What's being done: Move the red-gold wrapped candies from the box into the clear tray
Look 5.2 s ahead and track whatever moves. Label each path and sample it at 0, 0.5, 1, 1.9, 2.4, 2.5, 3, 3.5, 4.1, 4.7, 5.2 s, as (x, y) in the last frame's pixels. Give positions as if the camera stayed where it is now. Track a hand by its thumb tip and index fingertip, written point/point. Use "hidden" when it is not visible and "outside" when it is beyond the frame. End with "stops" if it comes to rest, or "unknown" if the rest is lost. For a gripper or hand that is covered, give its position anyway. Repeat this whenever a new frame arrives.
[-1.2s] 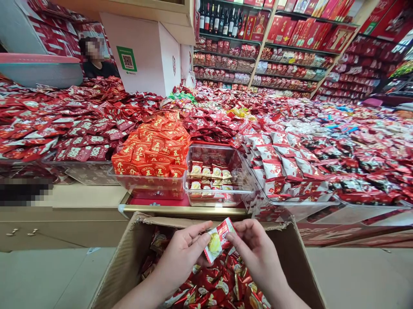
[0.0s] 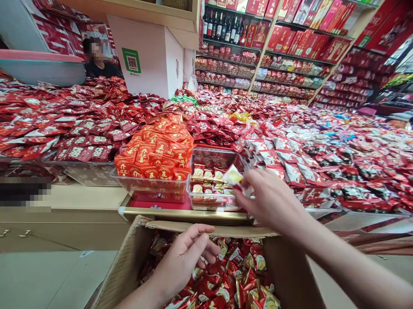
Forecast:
red-gold wrapped candy: hidden hidden hidden hidden (227, 261) (226, 259) (227, 250) (223, 248) (230, 187) hidden hidden
left hand: (209, 234)/(215, 233) (214, 253)/(220, 253) (213, 264)/(220, 265) (205, 301)/(201, 298) (232, 271)/(236, 256) (231, 266)/(235, 252) (220, 249)/(224, 241) (222, 249)/(220, 237) (215, 252)/(218, 250) (215, 256)/(218, 253) (201, 297)/(204, 289)

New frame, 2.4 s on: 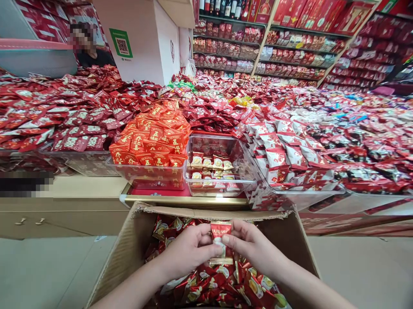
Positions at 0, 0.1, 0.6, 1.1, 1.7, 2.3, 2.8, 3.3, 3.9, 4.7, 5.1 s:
red-gold wrapped candy: (221, 242) (221, 241) (221, 232) (218, 231) (226, 172) hidden hidden hidden hidden hidden hidden
red-white durian candy packet: hidden hidden hidden hidden hidden hidden hidden hidden (203, 263) (211, 231) (207, 221)
red-gold wrapped candy: hidden hidden hidden hidden hidden hidden hidden hidden hidden (197, 262) (194, 251)
left hand: (226, 251)/(231, 238) (225, 247)/(230, 234) (214, 231)/(219, 224) (216, 231)/(215, 221) (210, 235)/(214, 233) (211, 238)/(215, 235) (198, 274)/(202, 267) unknown
right hand: (222, 237)/(223, 244) (222, 233)/(226, 239) (227, 235)/(228, 233) (229, 228)/(225, 230) (232, 171)/(227, 174) (228, 186)/(224, 188) (226, 195)/(222, 189) (219, 186)/(224, 186) (217, 235)/(218, 235) (226, 221)/(229, 228) (231, 238)/(218, 234)

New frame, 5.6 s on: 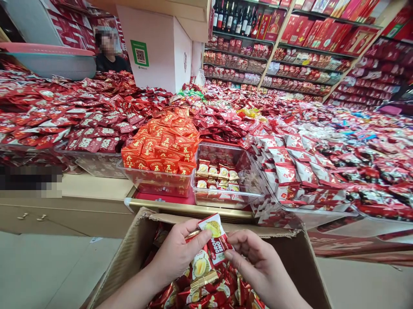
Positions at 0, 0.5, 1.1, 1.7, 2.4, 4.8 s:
red-white durian candy packet: (216, 239) (213, 235) (219, 170) hidden hidden hidden
red-gold wrapped candy: (201, 265) (198, 264) (198, 266) (201, 267) (208, 238) hidden
left hand: (213, 233)/(219, 229) (208, 224)/(215, 229) (206, 226)/(212, 234) (208, 229)/(213, 237) (206, 225)/(206, 210) (246, 198)/(244, 201)
right hand: (228, 251)/(227, 250) (233, 259)/(222, 250) (224, 181)/(223, 182) (225, 191)/(228, 191) (213, 245)/(213, 229) (270, 268)/(260, 265)

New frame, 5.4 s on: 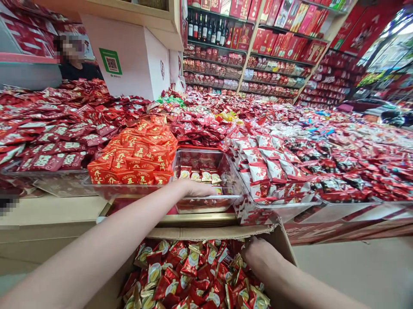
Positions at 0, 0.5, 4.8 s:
right hand: (253, 257)/(250, 262) (238, 235)/(243, 242) (231, 282)/(234, 283)

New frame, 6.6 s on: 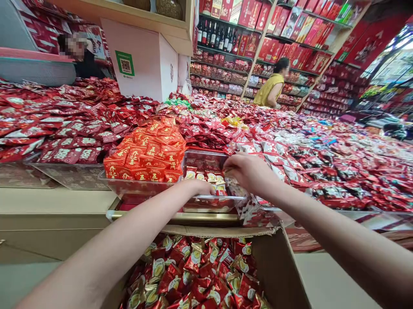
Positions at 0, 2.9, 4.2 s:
left hand: (217, 201)/(215, 200) (216, 196)/(215, 195) (178, 228)/(176, 212)
right hand: (233, 172)/(226, 171) (228, 200)/(219, 205) unknown

